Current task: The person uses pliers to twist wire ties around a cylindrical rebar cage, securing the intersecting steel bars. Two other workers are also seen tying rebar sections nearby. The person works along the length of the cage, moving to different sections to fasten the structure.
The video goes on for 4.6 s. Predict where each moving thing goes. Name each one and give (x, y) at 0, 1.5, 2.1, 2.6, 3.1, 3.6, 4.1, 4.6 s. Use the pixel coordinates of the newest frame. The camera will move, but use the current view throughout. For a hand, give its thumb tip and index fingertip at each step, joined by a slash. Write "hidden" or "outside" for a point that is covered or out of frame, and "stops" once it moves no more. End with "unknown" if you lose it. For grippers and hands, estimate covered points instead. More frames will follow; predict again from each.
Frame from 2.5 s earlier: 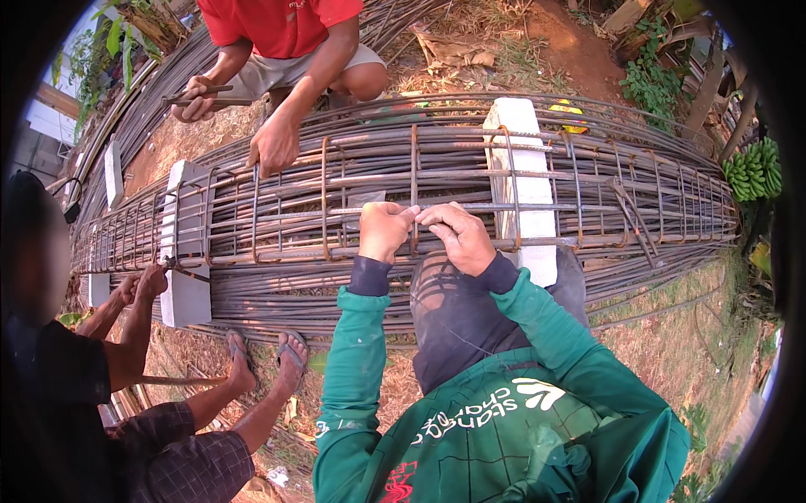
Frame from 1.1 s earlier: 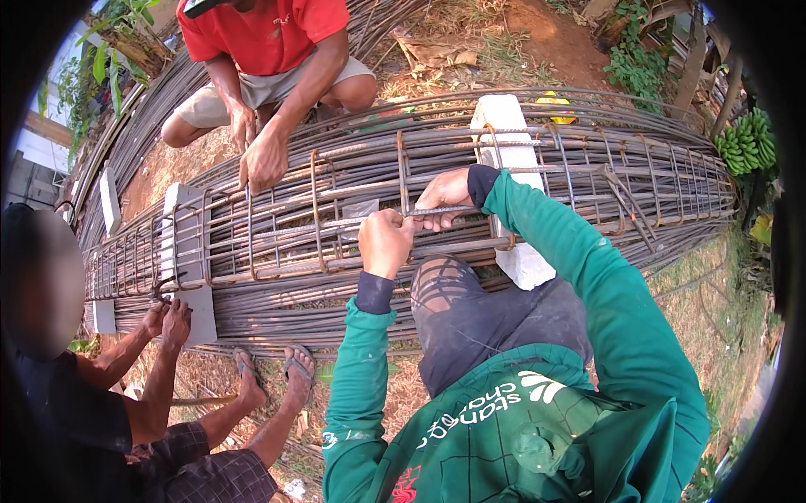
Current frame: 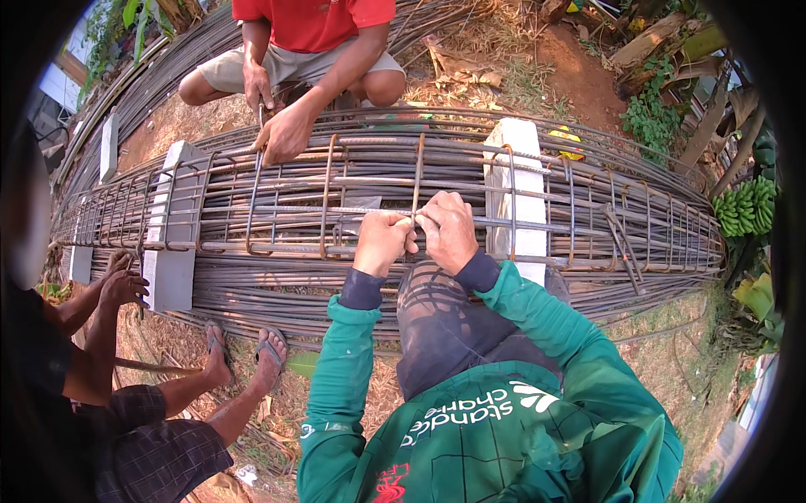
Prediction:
long steel pliers: (621, 241) (621, 241) (621, 241) (617, 238) (607, 220) (480, 180) (459, 187) (460, 185)
thin tie wire: (414, 221) (427, 208) (498, 289) (525, 288) (552, 287) (579, 286) (579, 291) (584, 283)
left hand: (410, 225)/(416, 229) (416, 213)/(417, 208) (405, 218)/(411, 212) (406, 234)/(413, 203) (468, 237)/(464, 229) (471, 227)/(467, 219) (471, 224)/(466, 220) (469, 222)/(463, 213)
right hand: (421, 218)/(421, 219) (435, 206)/(442, 213) (474, 223)/(473, 238) (611, 259)/(625, 235) (614, 251)/(612, 240) (519, 193)/(507, 164) (505, 194)/(480, 157) (508, 191)/(495, 164)

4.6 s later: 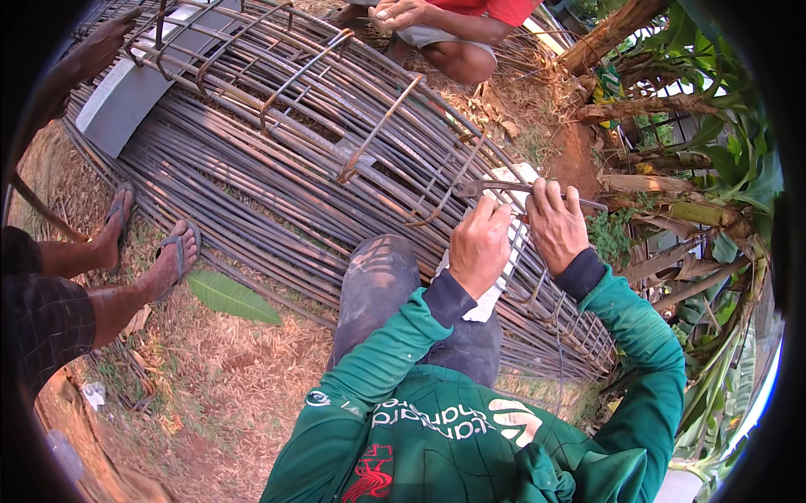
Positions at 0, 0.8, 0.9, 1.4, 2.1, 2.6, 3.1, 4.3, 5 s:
long steel pliers: (516, 189) (518, 190) (520, 191) (511, 197) (500, 241) (481, 251) (512, 235) (507, 237) (509, 220)
thin tie wire: (560, 314) (565, 265) (566, 258) (566, 221) hidden hidden hidden hidden hidden
left hand: (508, 220)/(509, 211) (509, 223)/(509, 212) (510, 223)/(510, 213) (513, 219)/(499, 209) (471, 181)/(479, 200) (478, 206)/(489, 221) (484, 189)/(499, 208) (466, 193)/(494, 197) (480, 187)/(498, 204)
right hand: (533, 216)/(537, 191) (534, 208)/(534, 175) (536, 210)/(534, 180) (535, 219)/(545, 219) (510, 258)/(523, 267) (478, 263)/(475, 282) (512, 290)/(532, 261) (525, 248)/(502, 239) (516, 280)/(535, 232)

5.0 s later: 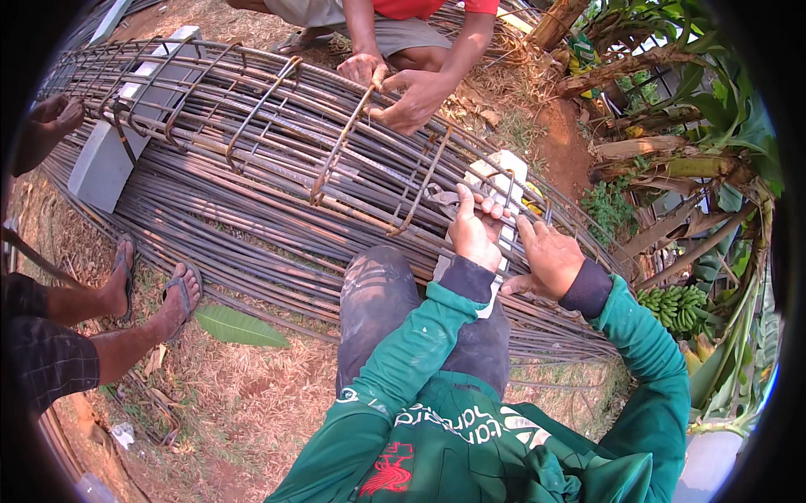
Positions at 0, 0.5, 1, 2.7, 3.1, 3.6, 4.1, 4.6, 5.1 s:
long steel pliers: (485, 214) (468, 241) (489, 213) (482, 210) (490, 229) (507, 295) (493, 318) (508, 321) (495, 248)
thin tie wire: hidden hidden hidden hidden hidden hidden (486, 353) (455, 357) (442, 356)
left hand: (455, 185)/(476, 199) (441, 193)/(461, 212) (450, 180)/(472, 195) (441, 178)/(462, 199) (450, 180)/(468, 200) (502, 242)/(525, 267) (497, 286)/(496, 290) (447, 299)/(452, 295) (421, 300)/(431, 299)
right hand: (506, 273)/(520, 221) (483, 268)/(482, 288) (502, 270)/(526, 229) (507, 251)/(528, 223) (506, 255)/(520, 263) (507, 339)/(500, 339) (503, 340)/(476, 336) (505, 340)/(488, 334) (492, 276)/(480, 277)

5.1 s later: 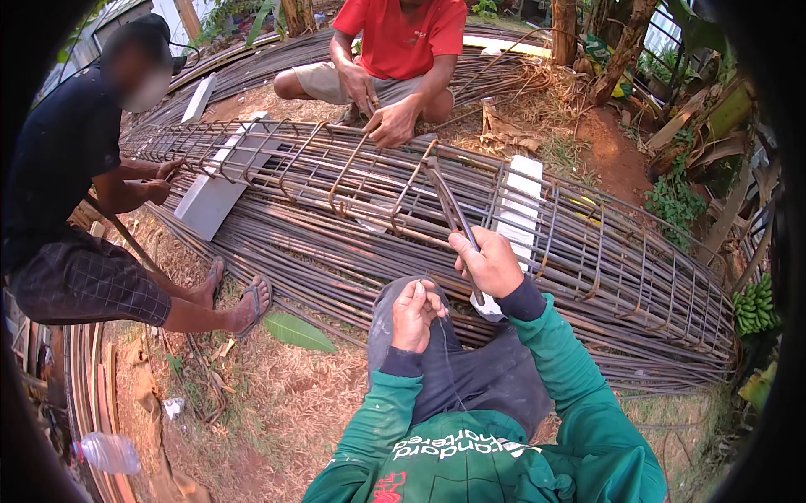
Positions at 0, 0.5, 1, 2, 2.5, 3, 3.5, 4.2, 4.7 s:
long steel pliers: (452, 211) (432, 222) (528, 233) (537, 243) stops
thin tie wire: (446, 346) (437, 338) (449, 330) (449, 323) (446, 321) (440, 317) (428, 305) (439, 302) (430, 324)
left hand: (417, 284)/(431, 285) (407, 285)/(419, 284) (417, 283)/(428, 281) (424, 275)/(434, 270) (425, 274)/(435, 270) (415, 273)/(424, 268) (404, 270)/(412, 266) (415, 263)/(420, 260) (400, 280)/(402, 276)
right hand: (454, 236)/(458, 249) (431, 233)/(442, 252) (529, 275)/(545, 266) (532, 289)/(554, 250) (530, 296)/(552, 255) (453, 337)/(458, 317) (445, 330)/(433, 327) (463, 335)/(454, 319) (462, 352)/(449, 340)

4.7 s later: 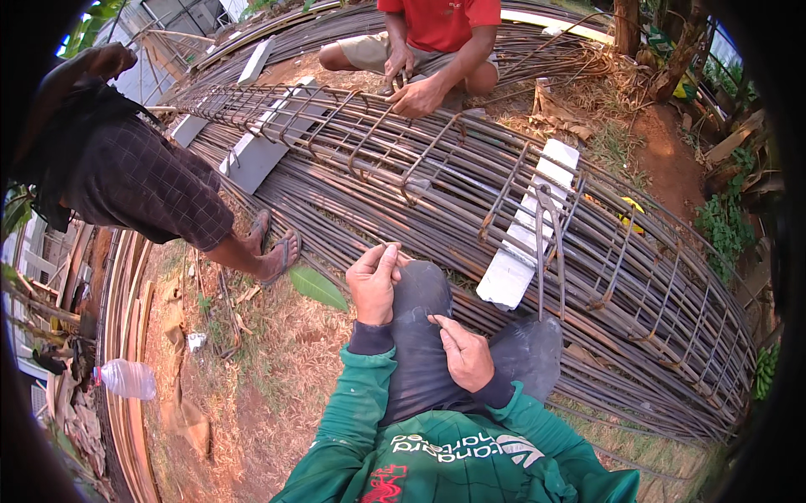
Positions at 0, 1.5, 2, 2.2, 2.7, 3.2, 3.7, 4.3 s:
thin tie wire: (417, 296) (496, 258) (430, 236) (425, 233) (395, 223) (329, 162) (321, 151) (333, 159)
left hand: (394, 247)/(399, 244) (368, 330)/(386, 337) (426, 305)/(409, 280) (425, 298)/(409, 274) (384, 225)/(397, 219) (320, 146)/(325, 143) (317, 133)/(320, 134) (316, 153)/(319, 147)
right hand: (444, 331)/(434, 316) (505, 284)/(497, 267) (447, 268)/(441, 252) (441, 269)/(436, 253) (406, 249)/(396, 234) (335, 187)/(334, 166) (320, 157)/(326, 153) (345, 175)/(347, 166)

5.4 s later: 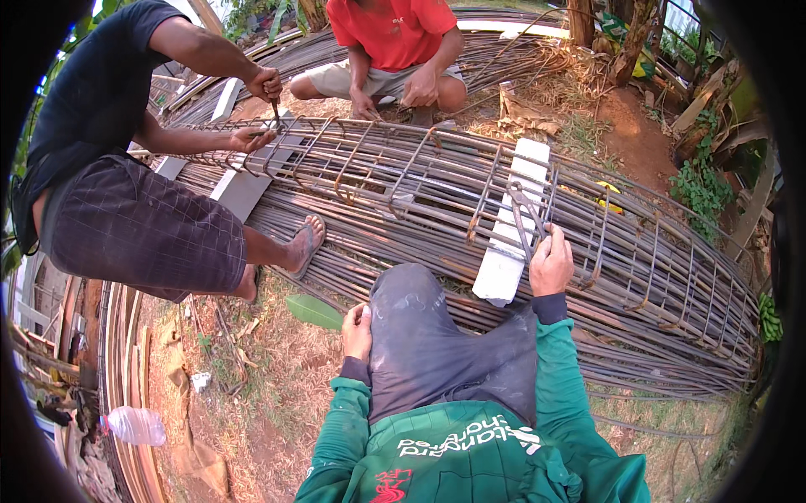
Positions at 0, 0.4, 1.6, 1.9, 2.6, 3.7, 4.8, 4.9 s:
left hand: (367, 309)/(367, 305) (364, 387)/(377, 389) (365, 282)/(371, 268) (401, 334)/(403, 310) (400, 328)/(403, 304) (376, 263)/(387, 256) (287, 182)/(292, 178) (280, 172)/(283, 167)
right hand: (549, 239)/(550, 225) (544, 239)/(547, 223) (551, 231)/(557, 217) (555, 234)/(562, 221) (554, 237)/(560, 222) (463, 243)/(460, 220) (307, 199)/(307, 198) (301, 187)/(298, 190)

